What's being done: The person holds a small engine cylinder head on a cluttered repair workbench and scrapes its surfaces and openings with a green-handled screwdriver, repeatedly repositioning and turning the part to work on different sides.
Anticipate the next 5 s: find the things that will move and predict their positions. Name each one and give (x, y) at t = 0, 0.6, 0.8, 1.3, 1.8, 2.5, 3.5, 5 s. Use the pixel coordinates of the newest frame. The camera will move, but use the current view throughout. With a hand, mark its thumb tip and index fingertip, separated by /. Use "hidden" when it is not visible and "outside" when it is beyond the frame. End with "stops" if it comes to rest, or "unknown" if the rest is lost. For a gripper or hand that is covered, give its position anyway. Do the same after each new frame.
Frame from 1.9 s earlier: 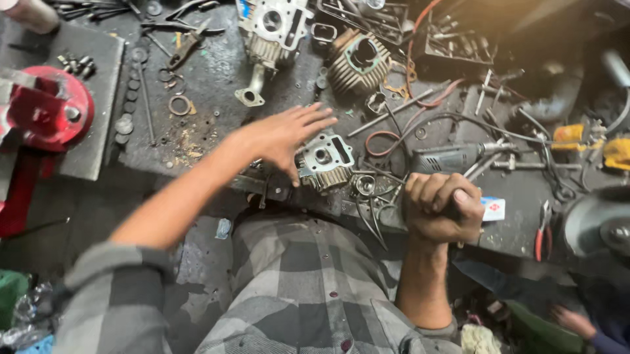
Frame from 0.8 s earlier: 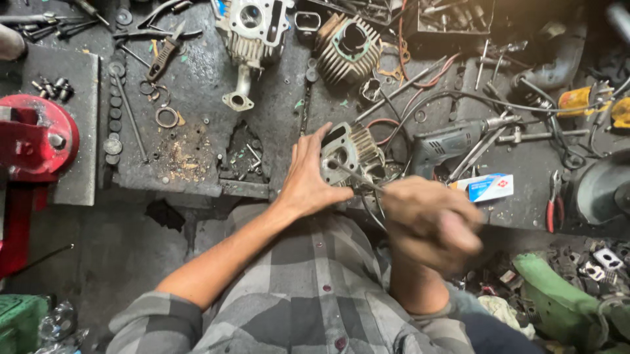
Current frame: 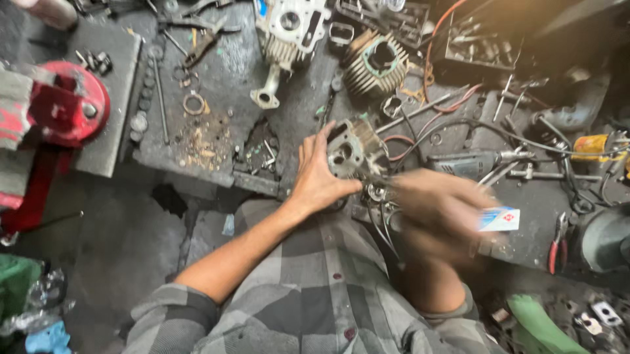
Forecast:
small finned cylinder head: (354, 150) (350, 145) (345, 146) (351, 145) (349, 150) (355, 157) (325, 149) (326, 160)
green-handled screwdriver: (399, 185) (421, 182) (418, 176) (378, 166) (451, 172) (470, 168) (387, 161) (454, 178)
left hand: (355, 185)/(329, 121) (352, 176)/(325, 118) (351, 175)/(322, 120) (354, 179)/(332, 121) (353, 179)/(329, 118) (330, 188)/(363, 122) (317, 178)/(302, 109) (314, 187)/(341, 128)
right hand: (464, 218)/(448, 223) (462, 214)/(454, 220) (471, 205)/(461, 211) (444, 172)/(442, 181) (512, 189)/(487, 191) (555, 177)/(510, 184) (442, 145)/(433, 160) (521, 193)/(497, 199)

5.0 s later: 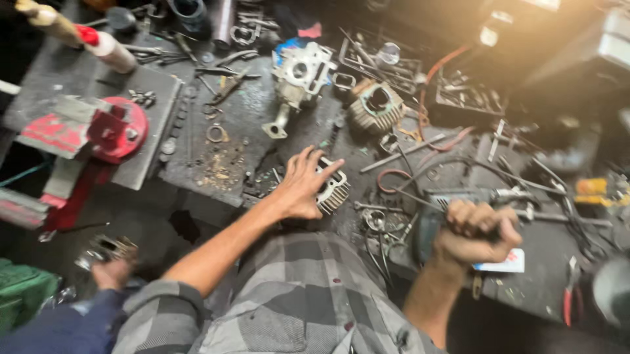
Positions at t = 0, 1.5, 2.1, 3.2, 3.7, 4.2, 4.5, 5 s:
small finned cylinder head: (326, 187) (199, 92) stops
cylinder head with intake pipe: (300, 74) (327, 187) (333, 197) (337, 198) (349, 202) (323, 200) (327, 202) (330, 206)
green-handled screwdriver: (448, 210) (436, 218) (372, 184) hidden (356, 223) (413, 222) (386, 203) (365, 173)
left hand: (316, 214)/(342, 160) (316, 207)/(300, 173) (323, 218)/(305, 184) (327, 214)/(310, 184) (333, 222)/(320, 181) (316, 222)/(294, 197) (324, 222)/(299, 194) (327, 229)/(305, 198)
right hand: (513, 228)/(490, 233) (488, 221)/(460, 223) (402, 147)/(390, 165) (305, 153)/(319, 167) (346, 209)/(351, 217) (443, 239)/(429, 241) (434, 235)/(417, 238) (398, 181)/(393, 197)

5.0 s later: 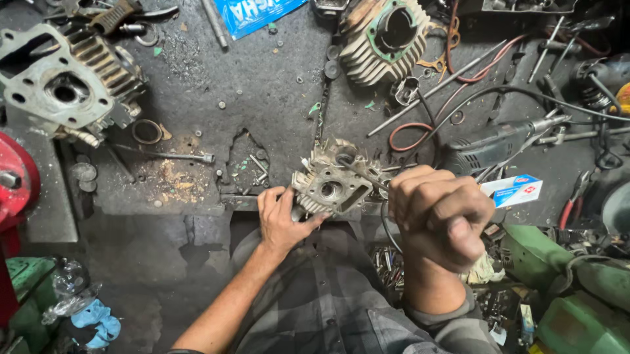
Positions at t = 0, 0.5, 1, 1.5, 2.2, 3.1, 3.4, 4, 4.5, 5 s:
cylinder head with intake pipe: (333, 183) (333, 188) (333, 192) (335, 194) (336, 185) (337, 197) (336, 189) (333, 185) (336, 193) (334, 177)
green-handled screwdriver: (399, 194) (402, 201) (421, 202) (427, 203) (418, 200) (430, 224) (381, 236) (405, 192) (422, 235) (402, 205)
left hand: (335, 210)/(300, 178) (333, 218)/(301, 191) (331, 224)/(300, 196) (327, 229)/(300, 199) (331, 214)/(299, 183) (327, 234)/(297, 202) (330, 223)/(299, 200) (331, 214)/(297, 195) (330, 228)/(301, 205) (328, 206)/(297, 179)
right hand: (461, 228)/(441, 226) (486, 253)/(453, 245) (529, 224)/(489, 232) (537, 238)/(504, 237) (520, 225)/(481, 226) (518, 234)/(492, 254) (423, 271)/(418, 281) (491, 227)/(479, 232) (480, 267)/(494, 256) (457, 264)/(445, 256)

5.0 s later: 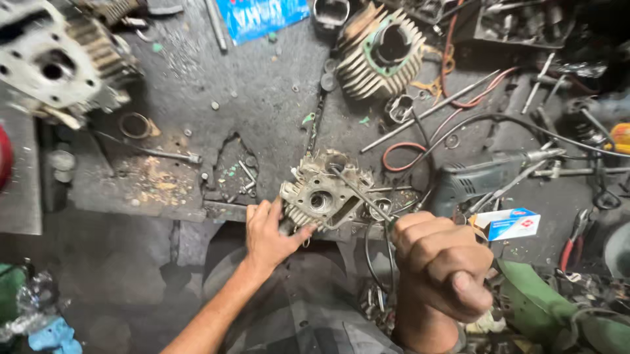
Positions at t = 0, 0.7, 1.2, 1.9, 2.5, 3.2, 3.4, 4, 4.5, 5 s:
green-handled screwdriver: (392, 220) (393, 271) (272, 186) (254, 180) (311, 220) (225, 226) (195, 214) (133, 177) (275, 172) (317, 149)
flat metal bar: hidden hidden hidden hidden hidden hidden hidden outside (451, 161) (399, 172)
left hand: (317, 224)/(287, 193) (335, 265)/(350, 209) (267, 202)/(282, 182) (262, 191)/(273, 182) (316, 244)/(318, 221) (232, 246)/(246, 228) (199, 233)/(220, 218) (125, 201)/(168, 181) (247, 201)/(312, 167) (313, 169)/(328, 145)
right hand: (449, 286)/(437, 280) (402, 266)/(384, 266) (459, 172)/(467, 161) (510, 95)/(521, 78) (362, 164)/(354, 149) outside outside outside/(379, 8) (450, 162)/(433, 149) (394, 181)/(381, 176)

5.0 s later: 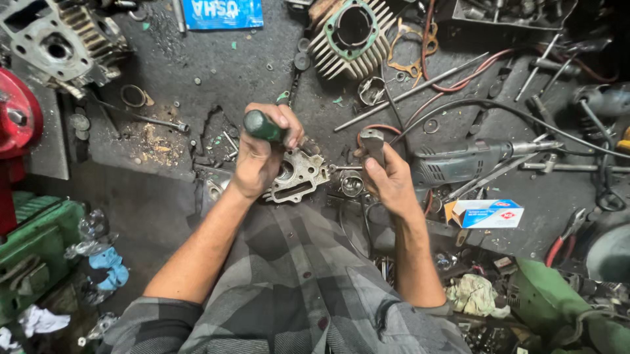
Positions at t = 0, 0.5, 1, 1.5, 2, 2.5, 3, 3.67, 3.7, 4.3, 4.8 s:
green-handled screwdriver: (266, 129) (268, 134) (294, 138) (329, 154) (343, 159) (343, 161) (336, 156) (289, 161) (285, 161) (261, 173) (279, 151)
flat metal bar: (375, 152) (384, 149) (379, 151) (541, 178) hidden hidden hidden (480, 117) (480, 117) (474, 101) (468, 87)
left hand: (254, 147)/(282, 125) (242, 139)/(286, 136) (275, 144)/(314, 138) (317, 164)/(343, 144) (336, 165)/(356, 147) (337, 164)/(356, 149) (331, 157)/(349, 145) (290, 162)/(310, 154) (286, 163)/(307, 156) (271, 170)/(284, 164) (276, 181)/(291, 172)
right hand: (368, 161)/(360, 155) (379, 158)/(370, 149) (377, 161)/(368, 152) (482, 180)/(508, 153) (580, 280)/(599, 229) outside outside/(618, 344) (469, 108)/(465, 108) (473, 103)/(466, 101) (239, 223)/(232, 175) (220, 240)/(204, 226)

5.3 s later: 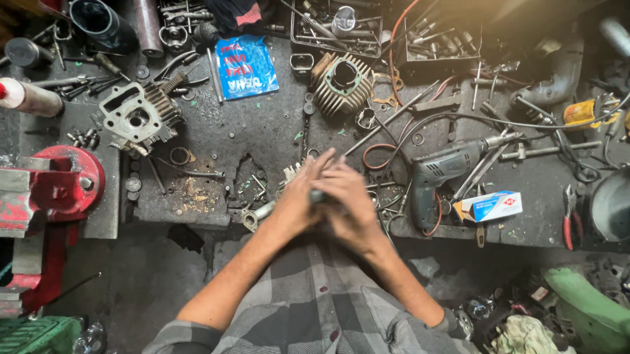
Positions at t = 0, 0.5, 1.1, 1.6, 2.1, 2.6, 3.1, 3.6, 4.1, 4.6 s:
cylinder head with intake pipe: (303, 189) (315, 182) (336, 208) (334, 219) (337, 224) (339, 223) (336, 222) (340, 222) (337, 214) (327, 214)
green-handled screwdriver: (317, 195) (432, 179) (469, 198) (422, 250) (440, 236) (391, 230) (465, 246) (451, 243) (405, 243) (470, 242)
left hand: (339, 204)/(330, 152) (334, 207)/(321, 149) (330, 243)/(315, 173) (326, 257)/(306, 172) (330, 264)/(315, 180) (327, 265)/(323, 184) (324, 262)/(320, 182) (327, 261)/(326, 184) (324, 252)/(309, 174) (322, 251)/(303, 175)
right hand: (333, 203)/(329, 185) (446, 187)/(470, 171) (517, 239)/(542, 202) (538, 320)/(515, 282) (392, 261)/(417, 248) (458, 244)/(406, 225) (537, 295)/(512, 275) (485, 280)/(472, 261) (504, 275)/(479, 248) (513, 272)/(560, 277)

